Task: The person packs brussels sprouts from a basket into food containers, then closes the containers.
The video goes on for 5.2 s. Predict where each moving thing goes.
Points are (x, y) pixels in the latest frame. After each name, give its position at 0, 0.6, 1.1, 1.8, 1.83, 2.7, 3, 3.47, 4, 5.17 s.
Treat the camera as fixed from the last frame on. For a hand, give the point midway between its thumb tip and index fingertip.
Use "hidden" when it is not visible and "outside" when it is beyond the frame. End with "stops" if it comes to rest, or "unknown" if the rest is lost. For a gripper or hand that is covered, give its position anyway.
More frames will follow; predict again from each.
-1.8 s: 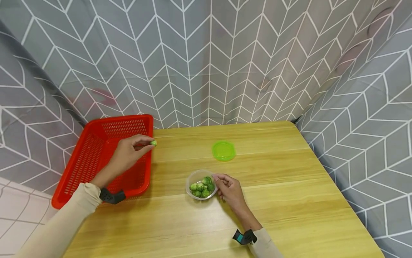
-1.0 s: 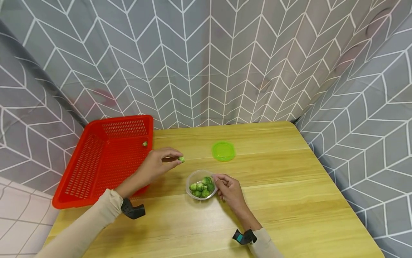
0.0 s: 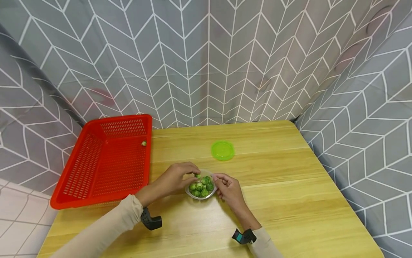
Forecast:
left hand: (197, 179) (198, 180) (196, 178) (185, 169) (185, 169) (158, 150) (145, 143) (136, 141) (138, 141) (141, 143)

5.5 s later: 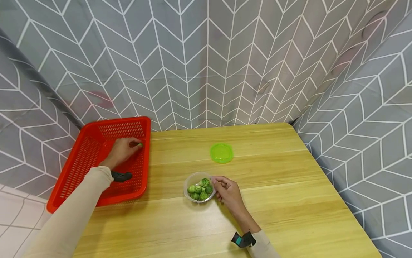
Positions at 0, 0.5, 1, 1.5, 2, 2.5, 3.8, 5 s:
small green brussels sprout: (140, 145) (138, 144) (136, 146) (137, 146) (137, 147) (143, 150) (168, 164) (197, 181)
left hand: (138, 145) (135, 145) (133, 146) (135, 146) (135, 148) (140, 150) (167, 165) (196, 183)

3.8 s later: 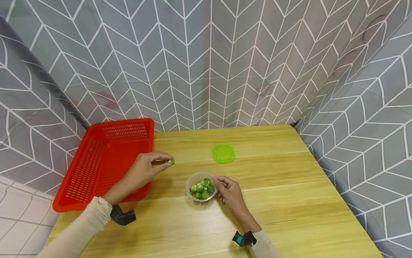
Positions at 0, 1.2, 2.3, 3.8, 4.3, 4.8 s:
small green brussels sprout: (171, 162) (199, 180) hidden hidden hidden hidden
left hand: (170, 164) (198, 182) (199, 185) (213, 148) (210, 157) (214, 154)
right hand: (212, 181) (212, 181) (212, 181) (235, 152) stops

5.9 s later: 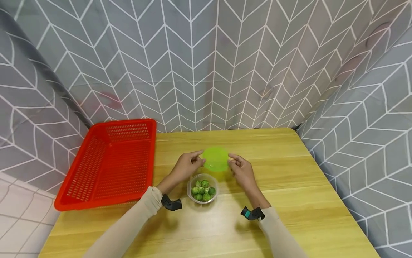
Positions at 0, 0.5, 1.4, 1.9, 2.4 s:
round green plastic lid: (216, 159) (205, 175) (203, 187) stops
left hand: (203, 156) (191, 172) (190, 184) (190, 187) (190, 187)
right hand: (227, 159) (217, 172) (214, 182) (214, 185) (214, 186)

